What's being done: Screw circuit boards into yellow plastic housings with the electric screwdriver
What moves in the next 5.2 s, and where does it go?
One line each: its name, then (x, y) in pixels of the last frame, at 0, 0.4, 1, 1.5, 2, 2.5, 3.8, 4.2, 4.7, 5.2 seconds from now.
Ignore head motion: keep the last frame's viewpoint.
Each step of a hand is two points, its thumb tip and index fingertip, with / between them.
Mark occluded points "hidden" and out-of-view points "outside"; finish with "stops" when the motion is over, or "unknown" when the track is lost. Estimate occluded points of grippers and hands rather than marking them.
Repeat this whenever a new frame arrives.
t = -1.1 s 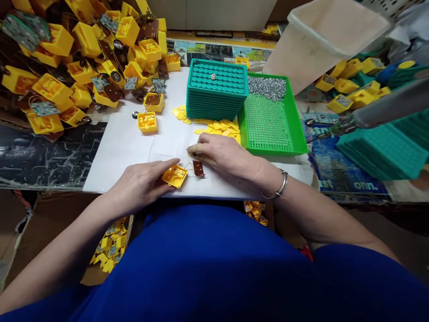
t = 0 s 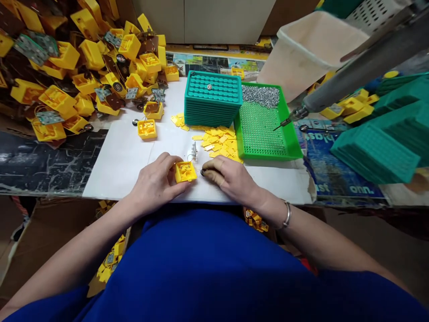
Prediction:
yellow plastic housing: (185, 172) (193, 168) (189, 159) (180, 162) (180, 163) (181, 157) (185, 161) (184, 159) stops
small brown circuit board with wires: (194, 152) (202, 156) (200, 149) (195, 155) (204, 168) (204, 162) hidden (202, 171) (201, 162) (190, 172)
left hand: (190, 182)/(182, 166) (201, 180)/(196, 160) (202, 167)/(189, 152) (186, 166)/(183, 152) (191, 168)/(186, 157) (189, 167)/(185, 148) (199, 163)/(192, 153) (192, 164)/(189, 150) (191, 157)/(189, 149) (192, 163)/(188, 150)
right hand: (203, 171)/(202, 172) (201, 172)/(198, 171) (203, 167)/(189, 166) (203, 171)/(193, 168) (198, 172)/(191, 166) (195, 168)/(199, 164) (189, 192)/(187, 193) (203, 170)/(200, 170) (203, 165)/(202, 163) (198, 181)/(187, 181)

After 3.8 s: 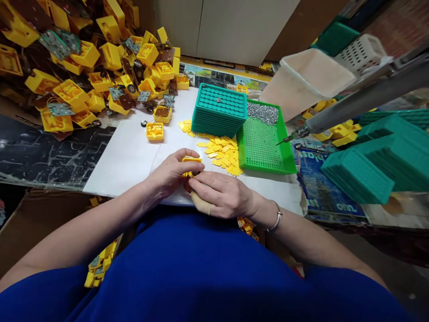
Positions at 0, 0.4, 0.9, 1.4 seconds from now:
small brown circuit board with wires: hidden (207, 176) (207, 167) (195, 176)
left hand: (206, 168)/(198, 158) (199, 169)/(196, 155) (199, 162)/(197, 154) (199, 168)/(195, 155)
right hand: (195, 195)/(192, 196) (209, 175)/(206, 175) (208, 171)/(209, 168) (203, 185)/(192, 184)

